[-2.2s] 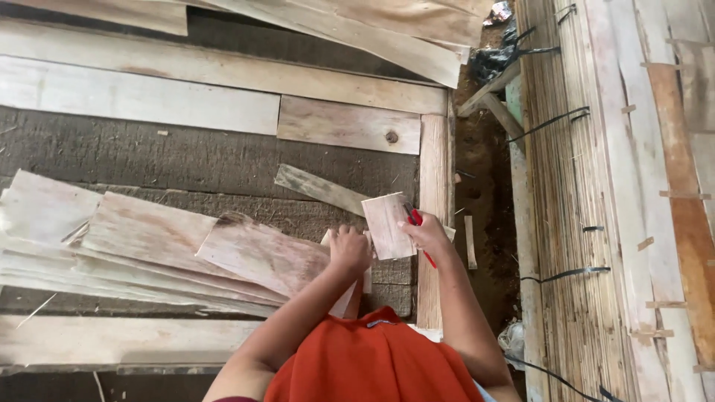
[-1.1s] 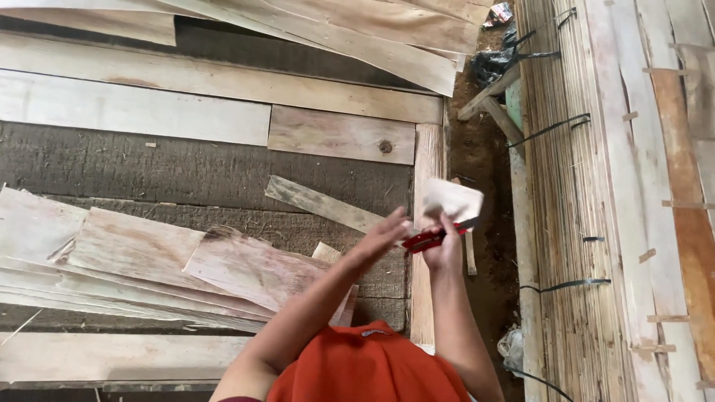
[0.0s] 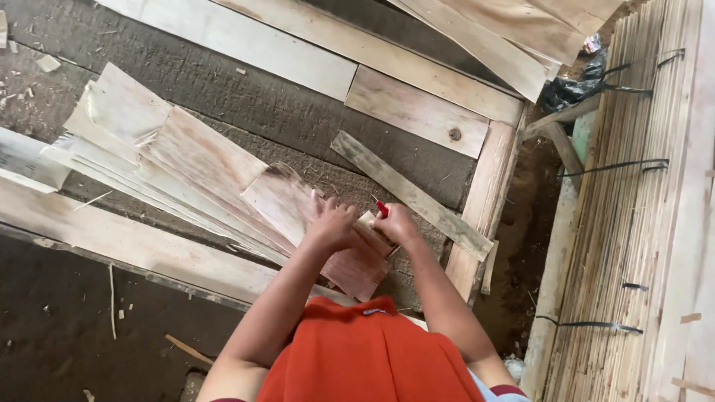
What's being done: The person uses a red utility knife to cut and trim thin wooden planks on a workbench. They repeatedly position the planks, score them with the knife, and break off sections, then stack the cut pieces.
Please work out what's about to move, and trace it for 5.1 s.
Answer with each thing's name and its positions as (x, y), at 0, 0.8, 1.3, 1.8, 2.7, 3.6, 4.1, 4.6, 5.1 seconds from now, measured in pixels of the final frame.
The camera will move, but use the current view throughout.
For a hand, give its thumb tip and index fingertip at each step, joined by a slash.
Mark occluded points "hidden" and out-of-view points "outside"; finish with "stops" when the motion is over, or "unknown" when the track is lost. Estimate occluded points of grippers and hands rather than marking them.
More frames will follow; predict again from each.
red utility knife: (382, 209) (466, 245) (387, 211) (355, 211) (308, 183) (286, 177) (340, 182) (451, 264) (464, 265)
stack of thin veneer planks: (212, 184) (212, 184) (212, 184) (216, 180) (211, 182) (221, 180) (265, 157) (409, 198) (439, 229)
small yellowish veneer offcut: (371, 228) (514, 208) hidden hidden hidden hidden hidden hidden hidden
left hand: (361, 243)/(351, 224) (461, 234)/(471, 206) (374, 240)/(372, 231) (313, 220)/(314, 207) (259, 247)/(239, 251) (246, 215)/(247, 225) (275, 210)/(275, 212) (389, 240)/(388, 235) (418, 254)/(405, 247)
right hand: (370, 226)/(376, 224) (486, 223)/(479, 219) (372, 218)/(376, 210) (343, 233)/(349, 222) (293, 212)/(308, 200) (274, 204)/(291, 190) (312, 201)/(336, 192) (418, 269)/(435, 265) (449, 269)/(459, 264)

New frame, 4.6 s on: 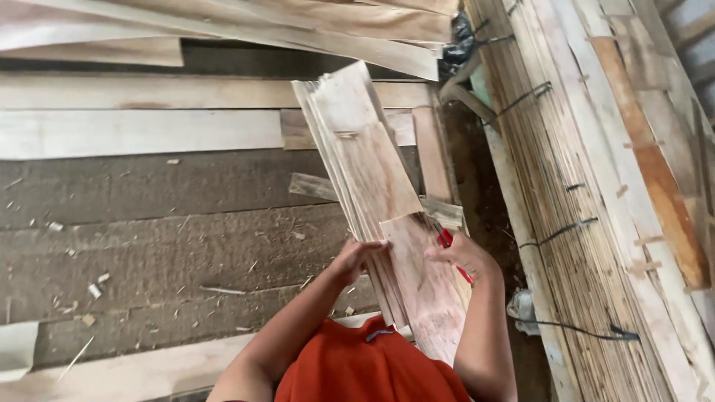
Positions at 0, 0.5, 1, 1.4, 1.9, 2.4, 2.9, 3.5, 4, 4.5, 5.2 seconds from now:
red utility knife: (447, 240) (452, 235) (393, 221) (386, 221) (391, 223) (392, 225) (392, 224) (424, 223) (464, 260) (466, 261) (376, 250)
stack of thin veneer planks: (380, 201) (415, 214) (415, 211) (415, 211) (415, 211) (415, 211) (415, 211) (415, 211) (410, 216) (410, 214) (405, 200)
long grey wooden strip: (330, 189) (330, 189) (375, 192) (372, 198) (374, 196) (362, 207) (278, 213) (303, 229) (321, 238) (321, 238) (295, 239)
left hand: (385, 245)/(382, 242) (412, 244)/(398, 244) (366, 209)/(373, 182) (364, 213)/(373, 192) (367, 211)/(375, 190) (383, 205)/(386, 206) (293, 212)/(298, 216) (306, 226)/(309, 226) (446, 270)/(443, 233) (440, 284)/(446, 241) (314, 245)/(307, 213)
right hand: (423, 257)/(435, 247) (442, 244)/(448, 236) (389, 226)/(397, 203) (394, 228)/(395, 206) (385, 224)/(397, 213) (384, 229)/(392, 214) (389, 229)/(395, 214) (419, 224)/(424, 221) (461, 270)/(462, 264) (460, 261)/(462, 262) (367, 252)/(375, 243)

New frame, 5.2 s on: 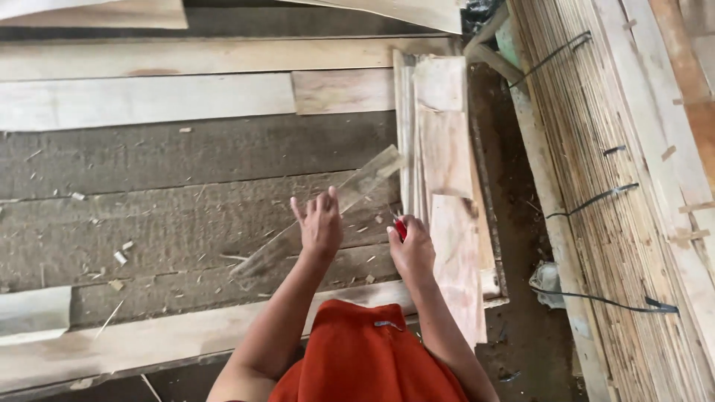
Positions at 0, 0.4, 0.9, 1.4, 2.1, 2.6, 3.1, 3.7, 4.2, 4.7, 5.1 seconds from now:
red utility knife: (400, 229) (275, 251) (220, 238) (90, 273) (47, 243) (34, 194) outside outside outside outside outside
long grey wooden strip: (318, 216) (218, 248) (177, 215) (201, 222) stops
curved grey veneer offcut: (34, 315) (34, 315) (34, 315) (64, 291) (53, 292) (38, 277) stops
left hand: (337, 222)/(331, 189) (237, 265)/(237, 219) (157, 280)/(147, 245) (34, 295)/(26, 283) (18, 270)/(20, 263) outside outside outside outside outside outside
right hand: (391, 231)/(400, 222) (271, 266)/(270, 233) (213, 258)/(225, 228) (84, 288)/(83, 266) (45, 269)/(57, 260) (29, 209)/(39, 194) outside outside outside outside outside

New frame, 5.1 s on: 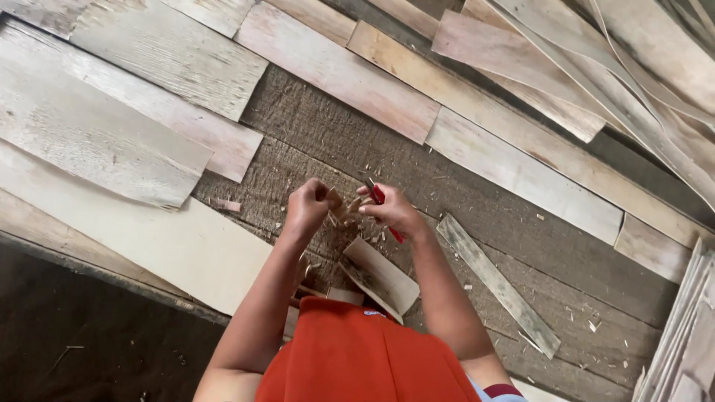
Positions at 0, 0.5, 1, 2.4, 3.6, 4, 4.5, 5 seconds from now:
red utility knife: (379, 199) (393, 248) (417, 263) (373, 251) (285, 268) (295, 260) (317, 252) (288, 283)
curved grey veneer offcut: (380, 277) (383, 282) (401, 292) (355, 283) (280, 284) (287, 289) (256, 263) (245, 265)
small tan veneer scrap: (333, 201) (358, 250) (387, 256) (343, 242) (270, 246) (255, 242) (237, 238) (234, 242)
left hand: (336, 205)/(333, 198) (361, 269)/(343, 247) (360, 247)/(360, 242) (341, 268)/(341, 252) (264, 247)/(269, 253) (286, 270)/(281, 267) (249, 249)/(244, 246) (231, 244)/(228, 247)
right hand: (363, 213)/(359, 195) (385, 270)/(385, 261) (402, 286)/(405, 271) (356, 272)/(367, 250) (262, 293)/(276, 279) (284, 275)/(294, 265) (309, 271)/(305, 254) (278, 314)/(283, 276)

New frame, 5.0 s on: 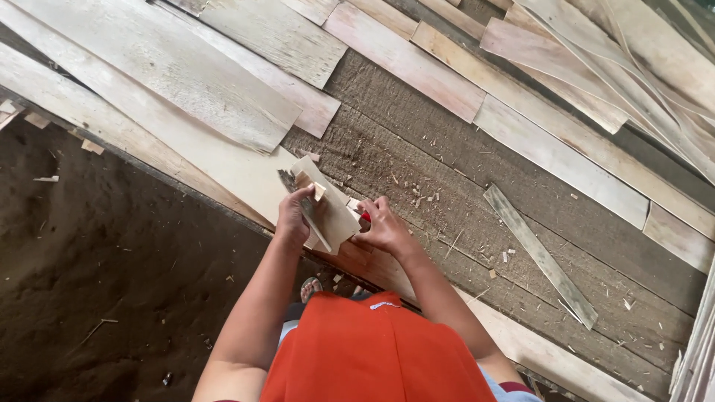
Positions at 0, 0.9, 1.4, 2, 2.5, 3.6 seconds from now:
red utility knife: (365, 217) (390, 196) (374, 214) (399, 219) (403, 194) (678, 379)
curved grey veneer offcut: (322, 207) (350, 207) (321, 205) (323, 208) (379, 222) (641, 350)
curled pink veneer scrap: (355, 209) (357, 186) (319, 183) (324, 189) (381, 198) hidden
thin wood sliver: hidden hidden hidden (433, 211) (393, 216) (642, 379)
left hand: (314, 185)/(307, 192) (335, 168)/(344, 175) (313, 185)/(300, 177) (314, 190)/(302, 184) (379, 175)/(377, 178) (648, 338)/(625, 325)
right hand: (356, 242)/(360, 211) (363, 204)/(373, 192) (361, 234)/(367, 208) (388, 220)/(388, 220) (386, 208)/(394, 193) (656, 348)/(667, 356)

